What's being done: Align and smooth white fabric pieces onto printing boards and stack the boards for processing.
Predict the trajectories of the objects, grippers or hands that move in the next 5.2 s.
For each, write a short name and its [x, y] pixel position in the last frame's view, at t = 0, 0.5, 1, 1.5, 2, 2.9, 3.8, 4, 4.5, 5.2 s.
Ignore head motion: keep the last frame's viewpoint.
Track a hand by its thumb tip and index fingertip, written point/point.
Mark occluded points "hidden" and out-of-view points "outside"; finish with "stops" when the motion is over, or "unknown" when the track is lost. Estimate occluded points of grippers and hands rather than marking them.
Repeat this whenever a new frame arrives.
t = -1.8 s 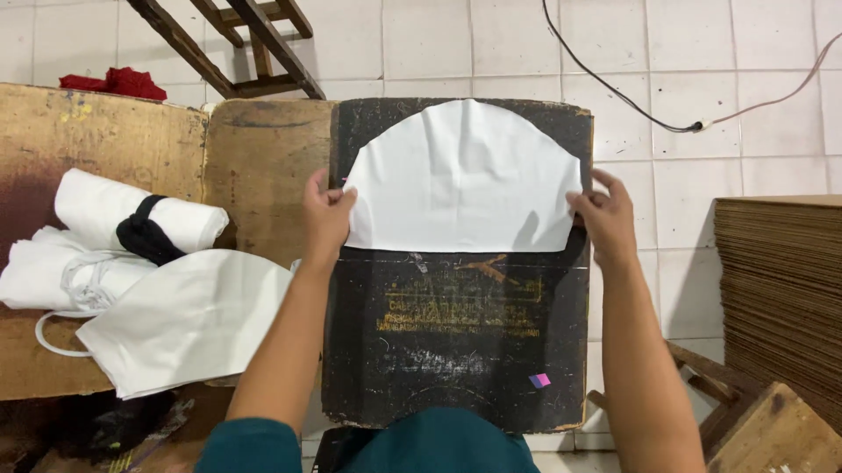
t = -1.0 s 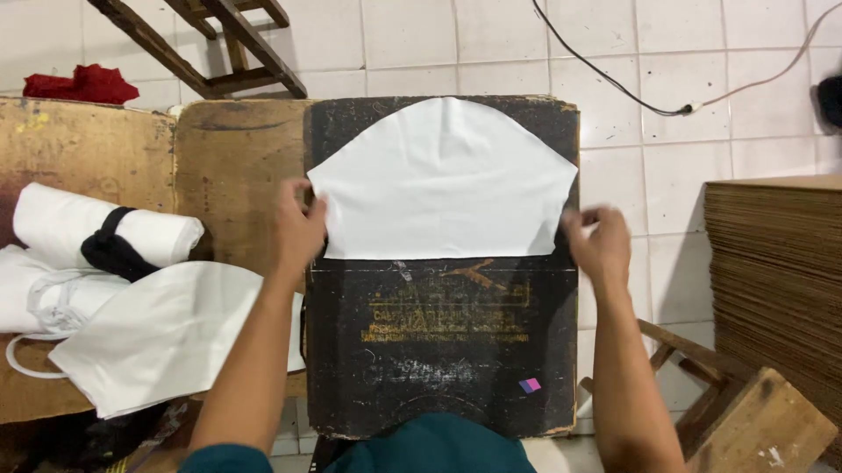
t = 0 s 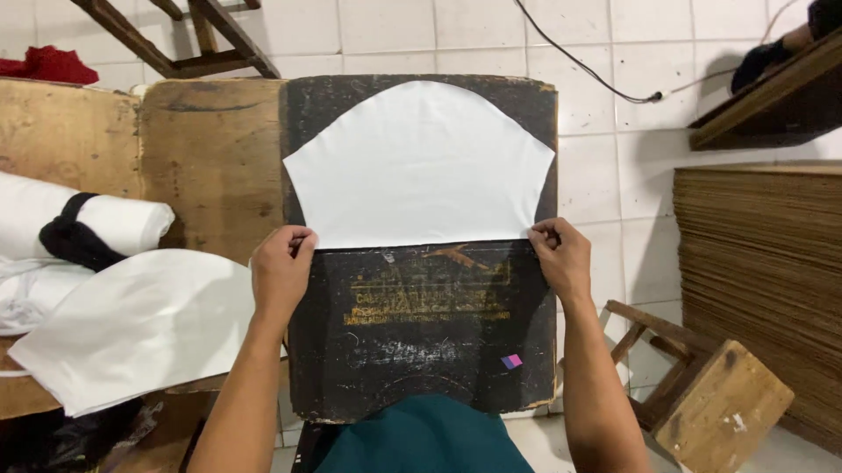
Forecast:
black printing board with white lettering: hidden hidden hidden hidden hidden hidden hidden hidden [549, 278] [595, 285]
left hand: [312, 237]/[311, 233] [311, 241]/[310, 239] [310, 241]/[309, 241] [318, 242]/[311, 239] [322, 268]/[275, 230] [425, 190]/[422, 148] [417, 377]/[415, 334] [468, 363]/[457, 314] [539, 329]/[539, 287] [540, 336]/[538, 294]
right hand: [532, 235]/[535, 230] [534, 239]/[539, 231] [534, 242]/[541, 233] [527, 251]/[533, 243] [512, 256]/[539, 219] [454, 159]/[476, 118] [594, 311]/[604, 298] [585, 318]/[585, 320] [547, 301]/[536, 299] [602, 303]/[596, 305]

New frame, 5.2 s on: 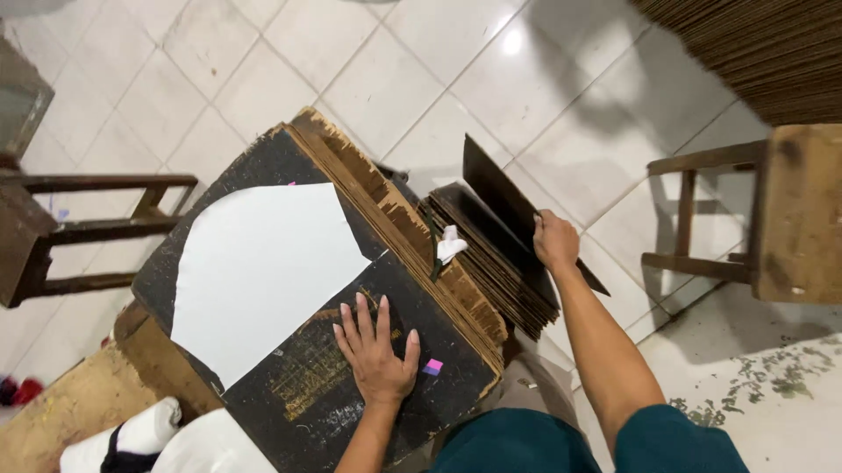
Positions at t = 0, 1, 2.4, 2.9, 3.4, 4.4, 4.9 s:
black printing board with white lettering: [520, 208] [359, 341] [312, 311] [309, 322] [321, 314] [320, 318] [317, 311]
left hand: [415, 333]/[384, 299] outside outside/[255, 472] outside/[236, 466] [237, 452]/[238, 446] [332, 426]/[297, 393] outside
right hand: [538, 221]/[539, 224] [516, 331]/[526, 304] [421, 339]/[423, 315] [393, 350]/[407, 305] [396, 300]/[402, 264] [370, 319]/[376, 278] [344, 418]/[317, 391]

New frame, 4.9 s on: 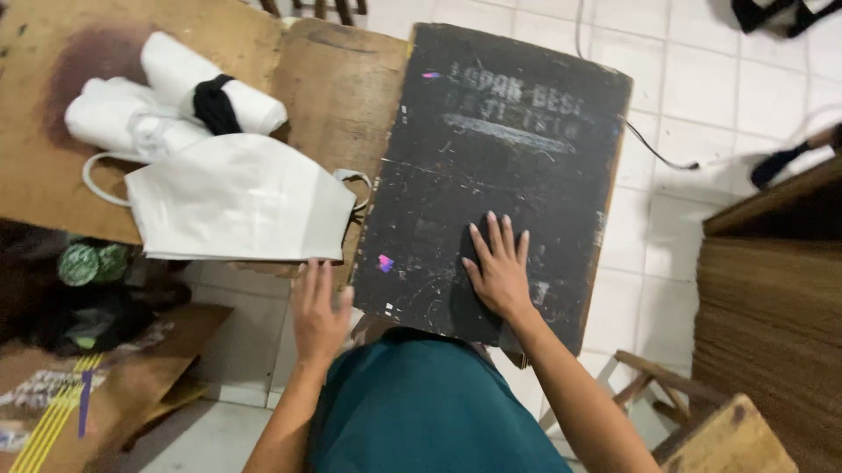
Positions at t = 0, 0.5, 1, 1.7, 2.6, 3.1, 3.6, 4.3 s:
white fabric sleeve piece: [241, 201] [241, 201] [241, 201] [241, 201] [236, 196] [249, 186] [357, 226] [495, 304]
left hand: [352, 290]/[330, 261] [324, 264]/[320, 253] [316, 259]/[318, 258] [323, 257]/[320, 257] [313, 236]/[310, 238] [183, 147]/[183, 153] [369, 274]/[359, 259] [421, 298]/[411, 298]
right hand: [464, 260]/[472, 226] [475, 251]/[494, 223] [466, 244]/[488, 219] [465, 242]/[485, 217] [466, 241]/[485, 217] [470, 245]/[489, 218] [489, 258]/[501, 223] [586, 319]/[594, 300]

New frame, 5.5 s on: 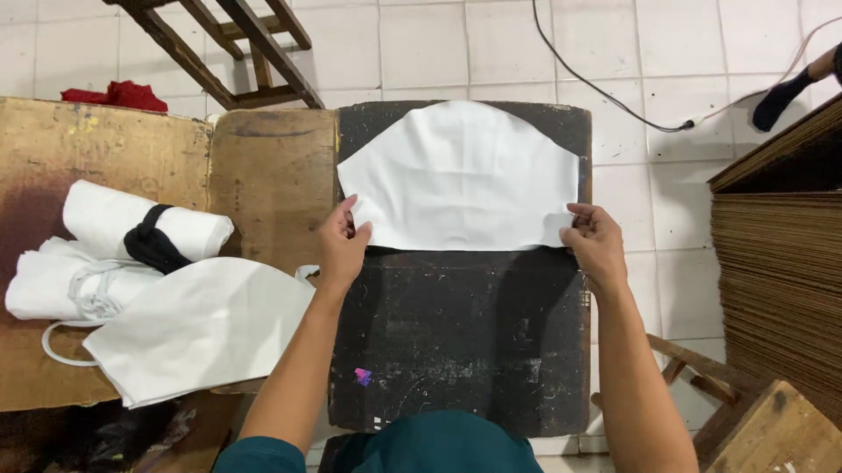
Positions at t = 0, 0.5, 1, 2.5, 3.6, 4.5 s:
left hand: [367, 225]/[353, 199] [348, 171]/[338, 166] [359, 219]/[350, 205] [363, 255]/[361, 254] [412, 279]/[386, 240] [466, 221]/[457, 178]
right hand: [564, 231]/[574, 207] [574, 172]/[581, 165] [553, 229]/[571, 213] [562, 268]/[565, 260] [493, 296]/[501, 256] [514, 197]/[537, 162]

